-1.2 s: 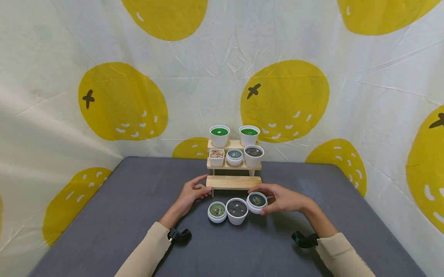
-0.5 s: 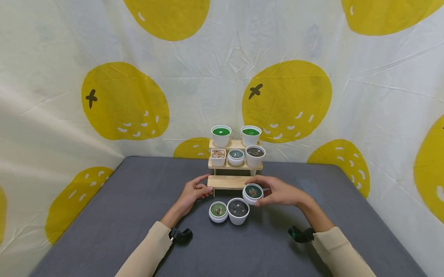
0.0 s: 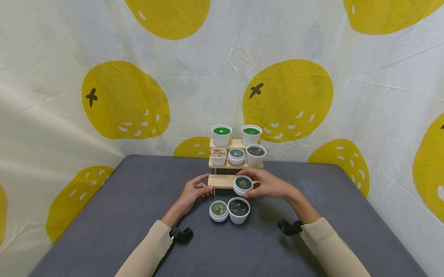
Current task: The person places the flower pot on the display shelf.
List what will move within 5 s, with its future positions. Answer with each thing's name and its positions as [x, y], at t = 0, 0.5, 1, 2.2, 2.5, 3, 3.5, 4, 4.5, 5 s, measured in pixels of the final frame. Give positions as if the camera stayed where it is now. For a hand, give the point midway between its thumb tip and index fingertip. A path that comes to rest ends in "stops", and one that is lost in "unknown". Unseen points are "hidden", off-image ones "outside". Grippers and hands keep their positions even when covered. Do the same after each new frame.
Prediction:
small round white pot with dark teal filling: [243, 185] [237, 178] [230, 178] [221, 179] stops
right hand: [244, 187] [238, 180] [231, 179] [223, 180] stops

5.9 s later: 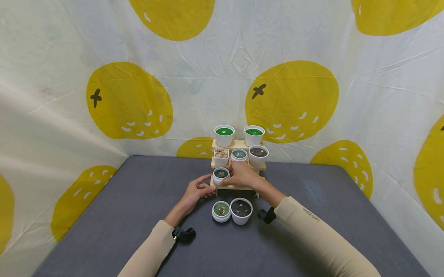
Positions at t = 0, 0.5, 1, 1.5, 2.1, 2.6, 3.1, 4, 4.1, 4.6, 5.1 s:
tapered white pot with dark gray filling: [241, 212] [241, 212] [241, 212] [241, 212] [241, 212] [241, 213] [241, 211] [243, 206] [243, 206] [242, 202] [243, 190]
right hand: [228, 183] [235, 182] [242, 199] [243, 207] [242, 210] [243, 215] [243, 213] [245, 206] [245, 206] [244, 202] [244, 190]

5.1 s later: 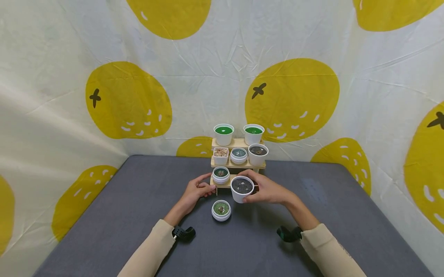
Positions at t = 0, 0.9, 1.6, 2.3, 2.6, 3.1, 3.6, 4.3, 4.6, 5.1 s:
tapered white pot with dark gray filling: [242, 189] [243, 175] stops
right hand: [243, 189] [245, 174] [246, 175] [246, 175] [246, 176] [251, 178] [254, 187] [228, 201] [225, 207] [223, 211]

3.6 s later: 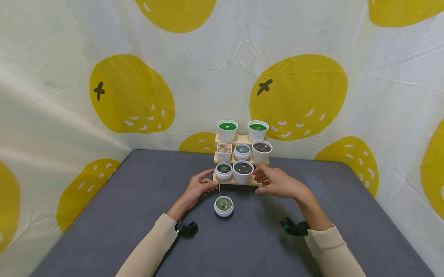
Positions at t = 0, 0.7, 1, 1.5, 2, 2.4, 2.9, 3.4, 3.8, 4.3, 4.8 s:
small round white pot with light green filling: [223, 206] [223, 206] [223, 207] [223, 207] [223, 207] [224, 207] [225, 206] [226, 201] [228, 199] [233, 195] [241, 190]
right hand: [258, 184] [231, 198] [228, 204] [226, 207] [226, 208] [225, 209] [226, 207] [228, 202] [229, 201] [234, 198] [242, 193]

